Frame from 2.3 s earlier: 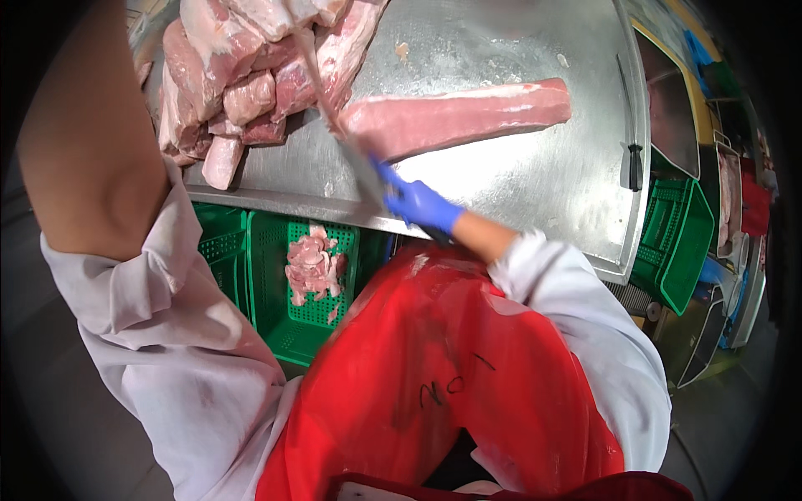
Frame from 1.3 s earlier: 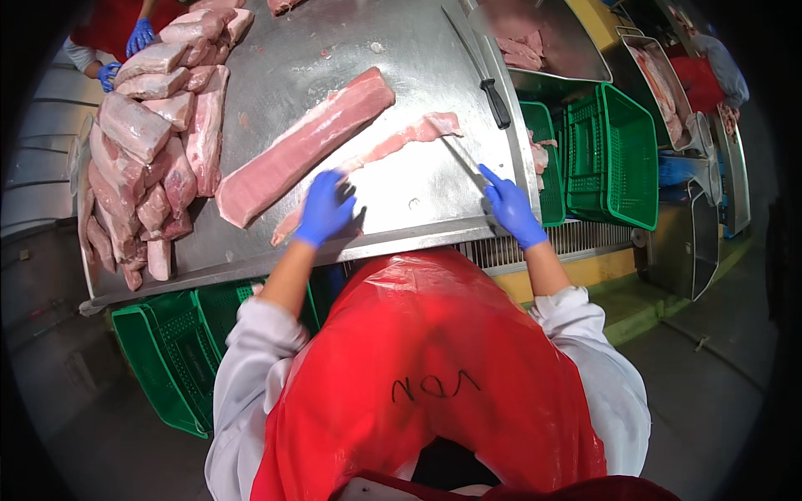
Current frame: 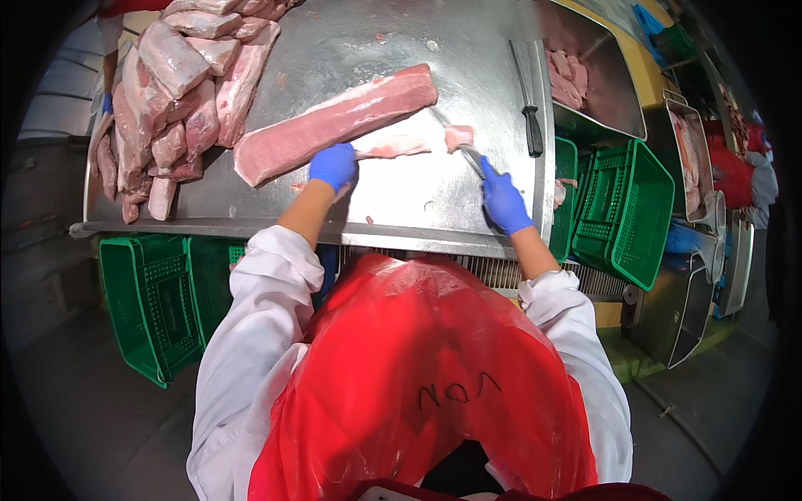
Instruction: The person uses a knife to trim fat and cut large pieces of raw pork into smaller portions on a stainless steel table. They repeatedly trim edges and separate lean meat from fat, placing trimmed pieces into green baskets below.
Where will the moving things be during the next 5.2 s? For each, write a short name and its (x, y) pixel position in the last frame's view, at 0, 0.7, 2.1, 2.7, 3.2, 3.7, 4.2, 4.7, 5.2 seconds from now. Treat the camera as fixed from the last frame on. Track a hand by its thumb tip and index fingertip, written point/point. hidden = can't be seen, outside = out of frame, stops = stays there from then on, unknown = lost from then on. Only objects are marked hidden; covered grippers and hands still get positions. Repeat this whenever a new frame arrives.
large black-handled knife: (466, 153) (530, 175) (372, 174) (486, 182) (542, 258) (567, 237) (435, 147) (446, 101) (419, 89)
long lean pork loin: (336, 123) (336, 123) (336, 123) (336, 123) (336, 123) (336, 123) (336, 123) (332, 127) (352, 166)
long strip of pork fat: (382, 148) (353, 49) (325, 185) (442, 94) (613, 169) hidden hidden hidden hidden
squarish pork scrap: (459, 137) (459, 137) (459, 137) (459, 137) (459, 137) (373, 155) (243, 260) hidden hidden
left hand: (350, 159)/(348, 158) (325, 116)/(333, 103) (387, 221)/(385, 213) outside (560, 98)/(549, 75) (395, 179)/(391, 179) (233, 247)/(221, 243) (330, 134)/(311, 119) (343, 192)/(326, 173)
right hand: (487, 184)/(486, 158) (529, 199)/(527, 189) (396, 189)/(380, 170) (500, 219)/(493, 208) (539, 285)/(532, 273) (561, 261)/(550, 255) (441, 171)/(440, 164) (434, 108)/(460, 82) (423, 103)/(424, 68)

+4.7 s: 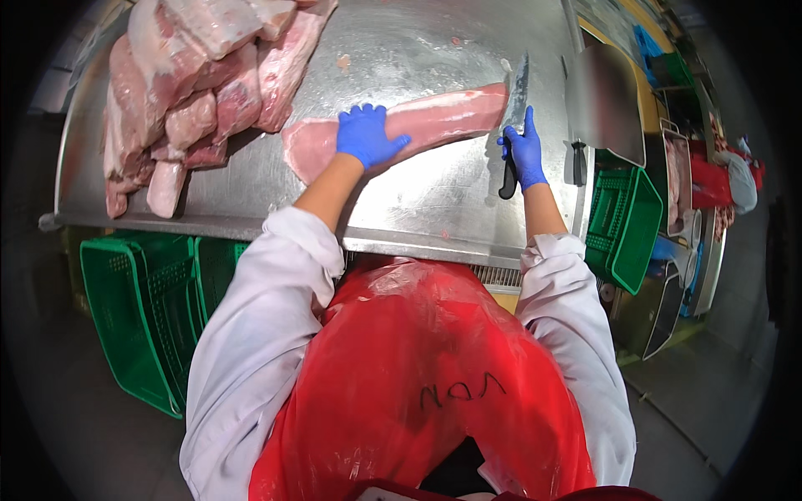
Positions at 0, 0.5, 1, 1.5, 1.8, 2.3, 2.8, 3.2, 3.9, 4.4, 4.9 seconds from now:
large black-handled knife: (514, 123) (496, 107) (498, 130) (505, 199) (545, 167) (468, 122) (474, 163) (476, 188) (468, 138) (446, 165) (453, 225)
long lean pork loin: (401, 128) (433, 167) (441, 165) (439, 168) (460, 157) (441, 163) (437, 163) (434, 169) (421, 170) (424, 177) (427, 177)
wide strip of pork trimming: hidden hidden hidden hidden hidden (442, 116) (442, 110) (439, 119) (413, 134) (421, 151) (407, 160)
left hand: (402, 136)/(374, 113) (418, 201)/(394, 178) (400, 215)/(383, 197) (400, 212)/(381, 195) (476, 123)/(451, 117) (443, 117)/(435, 116) (443, 105)/(439, 109) (444, 100)/(442, 106) (410, 140)/(411, 121) (431, 126)/(434, 118) (415, 122)/(417, 111)
right hand: (504, 128)/(527, 107) (500, 123)/(503, 87) (508, 150)/(499, 118) (510, 215)/(504, 174) (546, 191)/(555, 152) (469, 133)/(472, 102) (479, 168)/(471, 130) (479, 184)/(470, 147) (471, 156)/(473, 124) (452, 171)/(443, 136) (451, 216)/(437, 176)

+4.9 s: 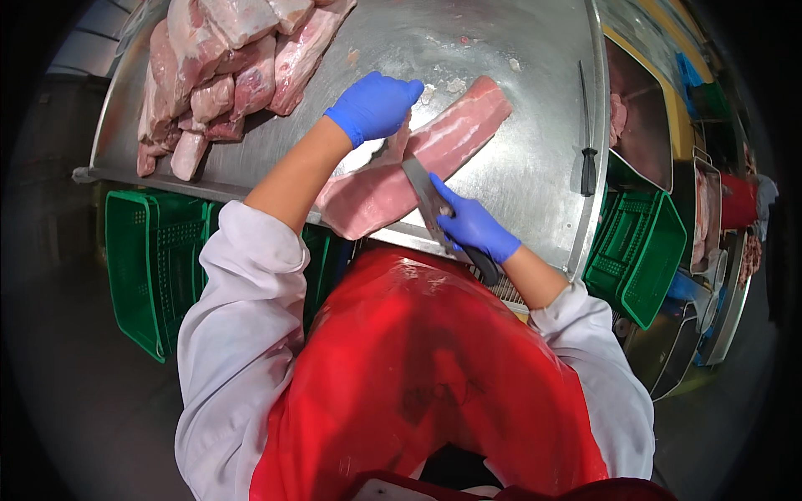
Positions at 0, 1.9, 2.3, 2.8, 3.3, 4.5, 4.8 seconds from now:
large black-handled knife: (439, 215) (381, 235) (452, 121) (467, 96) (455, 174) (454, 220) (449, 186)
long lean pork loin: (414, 163) (397, 160) (397, 160) (448, 142) (455, 138) stops
wide strip of pork trimming: (393, 144) (137, 275) hidden hidden hidden hidden hidden
left hand: (403, 109)/(405, 99) (62, 320)/(55, 297) (303, 195)/(285, 167) (404, 214)/(397, 195) (354, 181)/(349, 172) (439, 177)/(437, 183) (442, 178)/(436, 182)
right hand: (436, 205)/(429, 166) (414, 248)/(383, 216) (445, 134)/(458, 99) (463, 111)/(466, 78) (467, 199)/(461, 159) (456, 237)/(460, 195) (458, 225)/(459, 186)

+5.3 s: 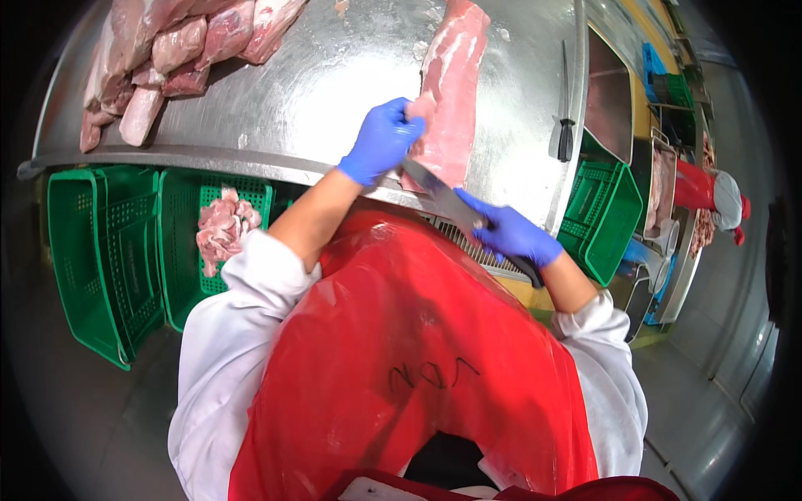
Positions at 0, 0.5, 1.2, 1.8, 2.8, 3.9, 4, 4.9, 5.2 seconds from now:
large black-handled knife: (461, 213) (500, 94) (487, 47) (490, 67) (499, 84) (579, 135) (578, 131) (484, 33) (487, 50)
short pork edge trimming: (419, 119) (230, 232) hidden hidden hidden hidden hidden hidden hidden
thin sliver of white fat: hidden hidden hidden (446, 67) (446, 67) (471, 77) (471, 75) (199, 231) hidden
left hand: (421, 123)/(416, 122) (247, 234)/(239, 230) (346, 178)/(331, 160) (316, 191)/(302, 173) (297, 183)/(287, 163) (468, 81)/(456, 72) (461, 78)/(449, 72) (201, 236)/(197, 232) (202, 237)/(190, 232)
right hand: (476, 224)/(456, 183) (499, 110)/(503, 75) (493, 60)/(479, 33) (506, 81)/(483, 55) (525, 100)/(494, 73) (588, 158)/(579, 118) (582, 154)/(575, 116) (479, 33)/(487, 14) (481, 49)/(487, 29)

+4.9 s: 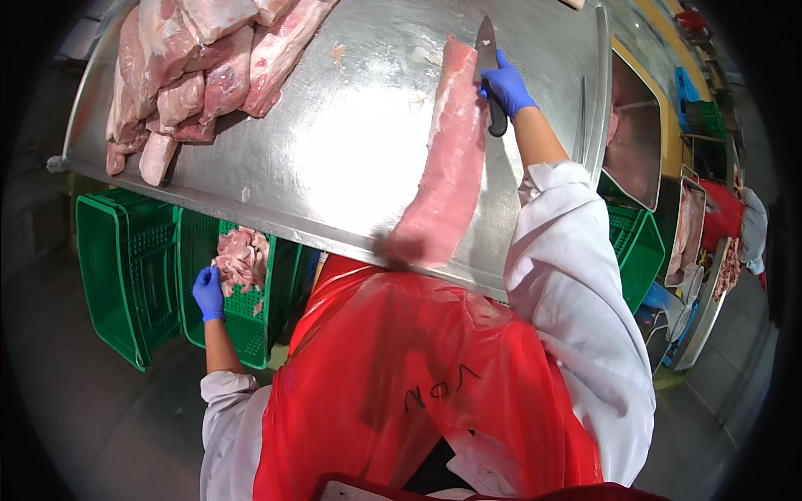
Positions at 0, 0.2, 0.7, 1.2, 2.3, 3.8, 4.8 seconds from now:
large black-handled knife: (489, 73) (491, 93) (469, 164) (490, 124) (472, 101) (429, 120) (497, 244)
long lean pork loin: (454, 157) (457, 158) (447, 157) (453, 158) (450, 141) (391, 152) (490, 91)
left hand: (216, 270)/(214, 266) (219, 268)/(209, 262) (254, 166)/(247, 150) (417, 70)/(413, 76) (428, 46)/(422, 47) (235, 232)/(212, 218) (488, 66)/(481, 51)
right hand: (482, 74)/(492, 50) (482, 94)/(493, 68) (476, 179)/(482, 136) (483, 141)/(507, 108) (486, 114)/(457, 86) (426, 142)/(431, 99) (493, 279)/(515, 245)

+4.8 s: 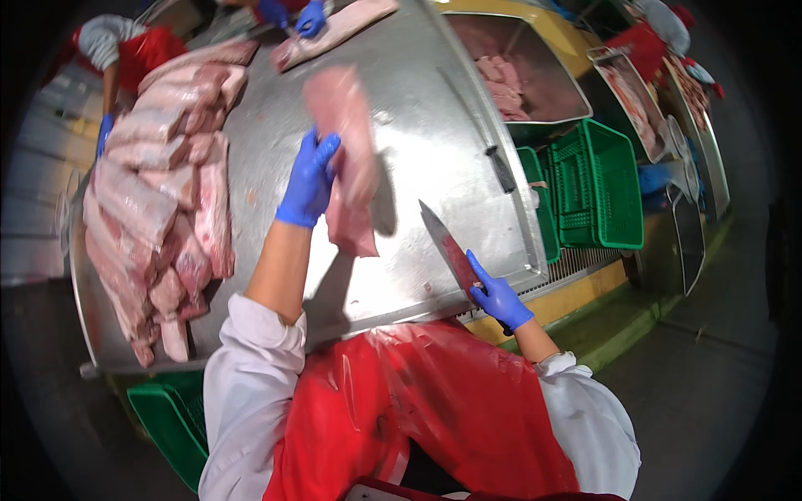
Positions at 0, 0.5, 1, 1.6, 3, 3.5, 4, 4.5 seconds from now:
large black-handled knife: (457, 261) (507, 278) (486, 232) (443, 250) (424, 152) (422, 190) (417, 224) (466, 325)
long lean pork loin: (348, 163) (322, 220) (483, 24) hidden hidden hidden hidden hidden
fat-covered pork loin: (134, 203) (134, 203) (134, 203) (138, 196) (398, 188) (397, 185) (391, 190) (384, 189)
left hand: (332, 148)/(330, 132) (326, 221)/(310, 203) (279, 105)/(249, 97) (146, 195)/(149, 204) (391, 195)/(385, 159) (391, 194)/(382, 158) (391, 186)/(379, 151) (401, 188)/(367, 153)
right hand: (473, 291)/(472, 251) (509, 313)/(521, 279) (497, 262)/(501, 225) (456, 280)/(456, 242) (419, 162)/(429, 131) (419, 186)/(421, 154) (411, 232)/(420, 195) (473, 355)/(476, 313)

